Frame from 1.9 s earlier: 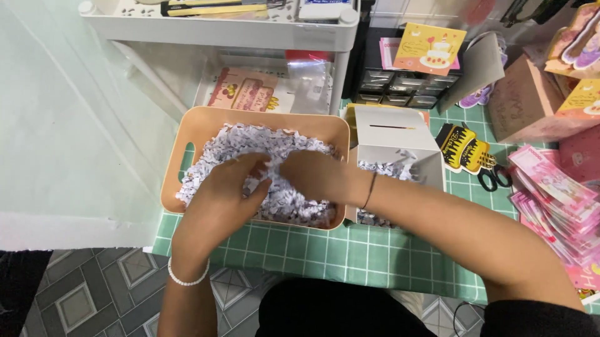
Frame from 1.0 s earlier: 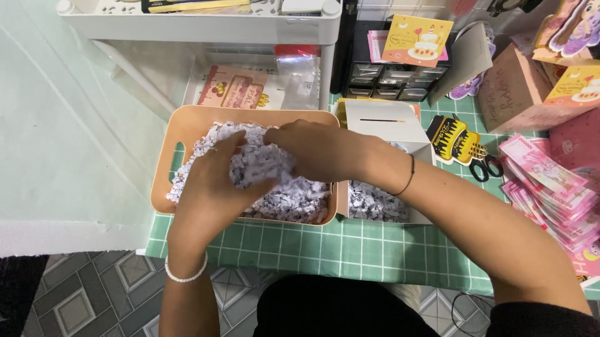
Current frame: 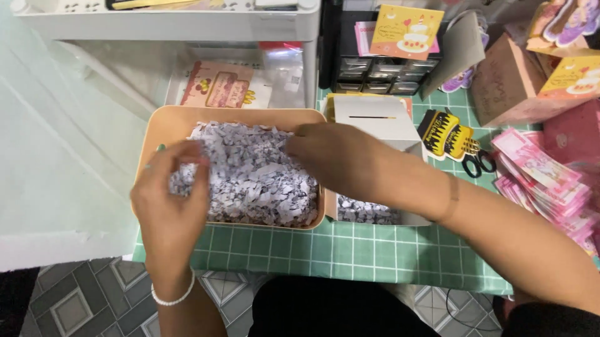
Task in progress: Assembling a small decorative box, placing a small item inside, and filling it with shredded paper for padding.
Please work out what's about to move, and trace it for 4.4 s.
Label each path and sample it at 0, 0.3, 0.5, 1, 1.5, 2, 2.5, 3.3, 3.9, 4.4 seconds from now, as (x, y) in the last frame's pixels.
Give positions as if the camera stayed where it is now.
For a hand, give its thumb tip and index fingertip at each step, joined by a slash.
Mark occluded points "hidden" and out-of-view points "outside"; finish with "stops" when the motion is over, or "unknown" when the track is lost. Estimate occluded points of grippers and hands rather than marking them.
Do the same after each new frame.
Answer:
clump of white shredded paper: hidden hidden hidden (211, 122) (343, 94) (400, 132) (414, 138) (418, 135) hidden hidden
left hand: (201, 161)/(199, 147) (141, 159)/(120, 147) (144, 161)/(129, 146) (153, 156)/(145, 147) (178, 157)/(161, 144) (188, 157)/(172, 149) (188, 156)/(176, 148) (189, 158)/(178, 147) (235, 186)/(218, 156) (215, 186)/(211, 160)
right hand: (321, 154)/(315, 170) (223, 174)/(201, 155) (221, 168)/(216, 168) (207, 119)/(194, 114) (344, 84)/(341, 67) (400, 135)/(402, 123) (419, 124)/(409, 127) (446, 115)/(411, 114) (341, 180)/(329, 166) (279, 215)/(291, 206)

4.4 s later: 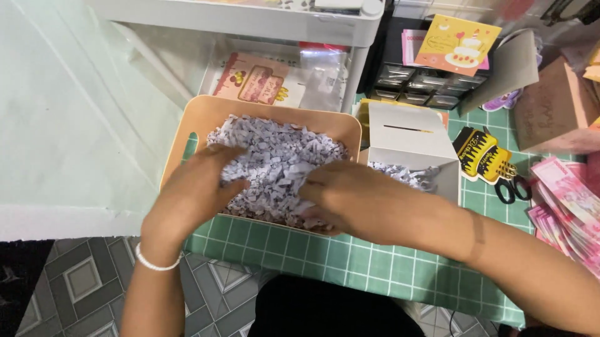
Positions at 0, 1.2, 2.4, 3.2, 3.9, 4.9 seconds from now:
clump of white shredded paper: hidden hidden (230, 134) (429, 172) (423, 208) hidden
left hand: (243, 181)/(241, 154) (409, 195)/(429, 193) (219, 137)/(227, 134) (404, 171)/(403, 180) (398, 216)/(399, 223) (342, 176)/(340, 166)
right hand: (306, 219)/(318, 210) (512, 187)/(501, 154) (479, 161)/(479, 131) (495, 159)/(489, 132) (484, 161)/(479, 134) (486, 154)/(482, 130)

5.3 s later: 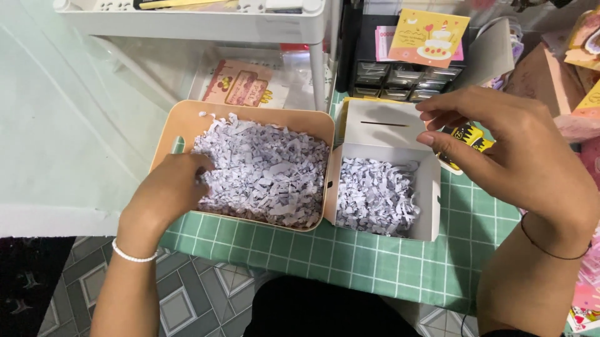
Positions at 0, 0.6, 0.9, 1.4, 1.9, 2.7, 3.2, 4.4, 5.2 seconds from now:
clump of white shredded paper: hidden (191, 139) (192, 142) (266, 140) (408, 180) hidden hidden hidden hidden
left hand: (199, 189)/(209, 178) (178, 137)/(205, 125) (179, 139)/(201, 133) (260, 140)/(278, 133) (412, 172)/(392, 177) (141, 162)/(134, 151) (145, 163)/(156, 153) (220, 172)/(220, 171) (228, 183)/(222, 173)
right hand: (423, 140)/(423, 113) (424, 135)/(424, 109) (430, 135)/(431, 110) (444, 131)/(442, 104) (454, 131)/(450, 104) (262, 176)/(255, 172) (206, 182)/(216, 191) (408, 149)/(382, 141) (378, 185)/(385, 201)

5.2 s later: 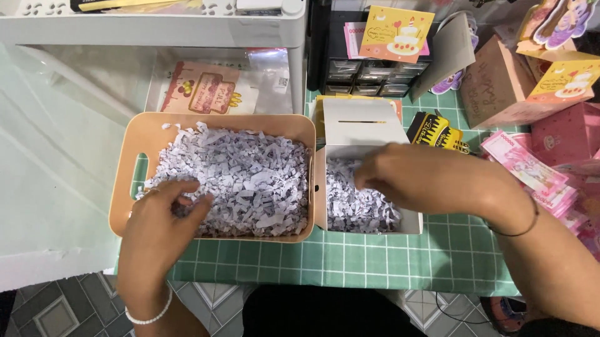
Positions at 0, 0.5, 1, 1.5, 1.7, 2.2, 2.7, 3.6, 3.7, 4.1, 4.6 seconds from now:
clump of white shredded paper: hidden hidden hidden (181, 189) (182, 185) (207, 163) (402, 142) (409, 173) hidden hidden hidden
left hand: (208, 200)/(199, 189) (201, 185)/(203, 178) (169, 178)/(167, 165) (201, 190)/(181, 175) (195, 185)/(183, 190) (199, 185)/(193, 178) (206, 185)/(197, 171) (205, 184)/(198, 172) (204, 184)/(196, 172) (150, 174)/(145, 158) (125, 179)/(106, 153)
right hand: (368, 186)/(376, 201) (238, 203)/(211, 172) (209, 171)/(217, 176) (208, 172)/(190, 195) (178, 169)/(178, 183) (219, 136)/(212, 143) (413, 132)/(407, 127) (412, 156)/(387, 156) (409, 165)/(382, 146) (245, 189)/(250, 189) (184, 205)/(197, 213)

